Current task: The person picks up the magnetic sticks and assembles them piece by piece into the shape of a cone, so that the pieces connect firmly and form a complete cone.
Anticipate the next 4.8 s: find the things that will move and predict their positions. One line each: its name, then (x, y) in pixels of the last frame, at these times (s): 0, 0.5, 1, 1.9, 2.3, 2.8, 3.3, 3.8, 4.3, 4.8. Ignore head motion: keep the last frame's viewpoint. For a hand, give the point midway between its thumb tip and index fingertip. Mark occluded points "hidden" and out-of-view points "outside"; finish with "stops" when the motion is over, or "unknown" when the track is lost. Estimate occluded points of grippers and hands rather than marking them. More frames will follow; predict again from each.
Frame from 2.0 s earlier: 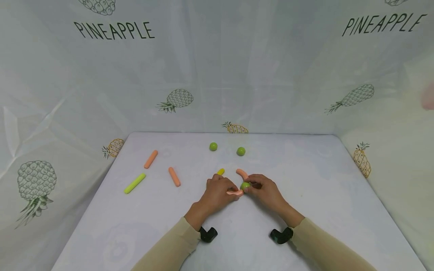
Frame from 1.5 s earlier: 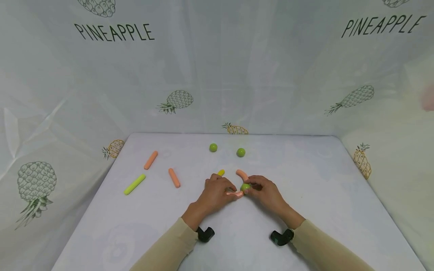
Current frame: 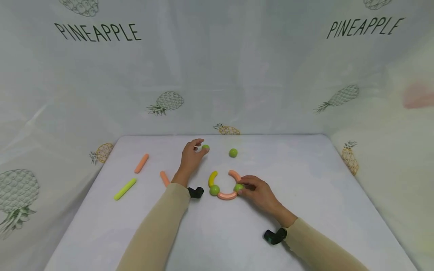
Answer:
green magnetic ball: (205, 148) (206, 148) (206, 152) (218, 163) (221, 167) stops
curved yellow magnetic stick: (212, 178) (212, 178) (212, 178) (212, 178) (212, 178) (212, 181) (212, 184) stops
left hand: (206, 145) (206, 146) (208, 151) (220, 163) (223, 169) (224, 171) (226, 173) (226, 174) (225, 174) (224, 171)
right hand: (239, 190) (239, 190) (239, 190) (239, 190) (238, 190) (238, 190) (240, 180) stops

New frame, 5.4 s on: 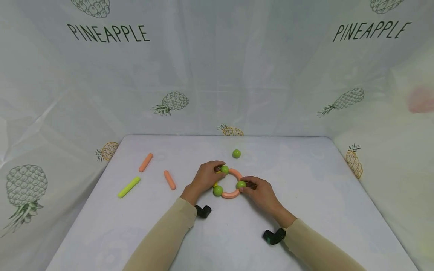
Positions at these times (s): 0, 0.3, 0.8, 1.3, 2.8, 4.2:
straight pink magnetic stick: (170, 180) (170, 180) (170, 180) hidden (174, 180) (199, 159)
left hand: (227, 170) (225, 170) (217, 167) (180, 170) (172, 181) (200, 162)

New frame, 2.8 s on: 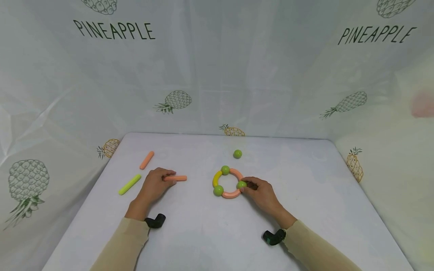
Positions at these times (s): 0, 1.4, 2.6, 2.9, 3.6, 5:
curved pink magnetic stick: (232, 195) (232, 195) (232, 195) (228, 197) (226, 197) (223, 197)
straight pink magnetic stick: (175, 178) (200, 158) (223, 161) (224, 160) (224, 160) (228, 161)
left hand: (173, 179) (201, 161) (225, 163) (225, 164) (226, 165) (204, 166)
right hand: (242, 187) (241, 188) (240, 188) (240, 189) (239, 191) (236, 194)

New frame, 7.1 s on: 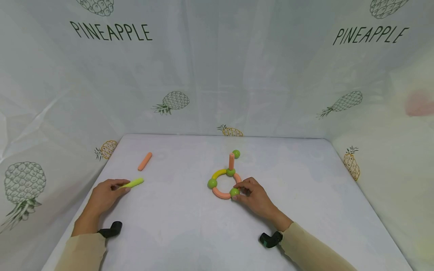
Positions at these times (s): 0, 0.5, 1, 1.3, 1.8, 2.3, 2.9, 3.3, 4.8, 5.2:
green magnetic ball: (235, 193) (235, 193) (235, 193) (235, 193) (235, 193) (235, 192) (235, 193) (235, 193) (228, 195) (224, 195)
curved pink magnetic stick: (220, 195) (220, 195) (220, 195) (220, 195) (220, 195) (220, 195) (220, 195) (220, 195) (214, 192) (212, 190)
curved pink magnetic stick: (238, 178) (238, 178) (238, 178) (238, 178) (238, 178) (238, 178) (238, 178) (238, 178) (236, 186) (234, 188)
straight lime magnetic stick: (132, 184) (136, 182) (142, 174) (149, 172) (173, 169) (198, 169) (212, 172) (214, 174) (211, 170) (211, 167)
left hand: (126, 188) (134, 186) (139, 178) (146, 176) (171, 173) (198, 173) (213, 175) (214, 178) (211, 177) (210, 175)

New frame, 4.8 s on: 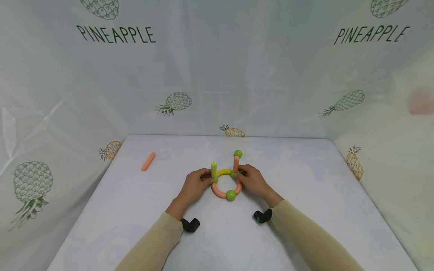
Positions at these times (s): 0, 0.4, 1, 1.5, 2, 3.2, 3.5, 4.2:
green magnetic ball: (231, 195) (227, 195) (225, 195) (225, 195) (225, 195) (225, 195) (225, 195) (220, 193)
curved pink magnetic stick: (217, 192) (214, 190) (213, 189) (213, 189) (213, 189) (213, 189) (213, 189) (211, 184)
straight pink magnetic stick: (149, 161) (149, 161) (149, 161) (149, 161) (150, 160) (154, 163) (157, 160) (180, 165)
left hand: (214, 177) (212, 174) (187, 165) (153, 156) (145, 161) (150, 165) (153, 164) (180, 170)

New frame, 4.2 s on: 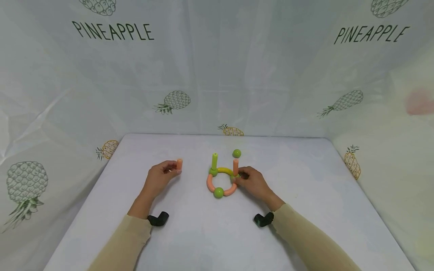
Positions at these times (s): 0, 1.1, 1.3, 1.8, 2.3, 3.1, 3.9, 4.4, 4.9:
green magnetic ball: (218, 193) (219, 193) (219, 193) (216, 191) (213, 190) (209, 188) stops
green magnetic ball: (235, 178) (235, 178) (235, 178) (233, 180) (232, 183) (229, 185) stops
curved pink magnetic stick: (210, 184) (210, 177) (210, 175) (209, 175) (208, 175) (211, 171) stops
curved pink magnetic stick: (231, 190) (230, 190) (230, 191) (228, 191) (225, 193) (219, 194) stops
straight pink magnetic stick: (236, 167) (236, 168) (235, 168) (237, 170) (237, 172) (233, 176) stops
straight pink magnetic stick: (179, 165) (220, 183) (220, 183) (216, 181) (211, 179) (207, 178) stops
left hand: (179, 169) (222, 187) (221, 189) (217, 191) (213, 189) (208, 186) stops
right hand: (236, 177) (236, 178) (236, 178) (236, 180) (235, 184) (231, 188) (231, 188) (231, 188) (239, 183)

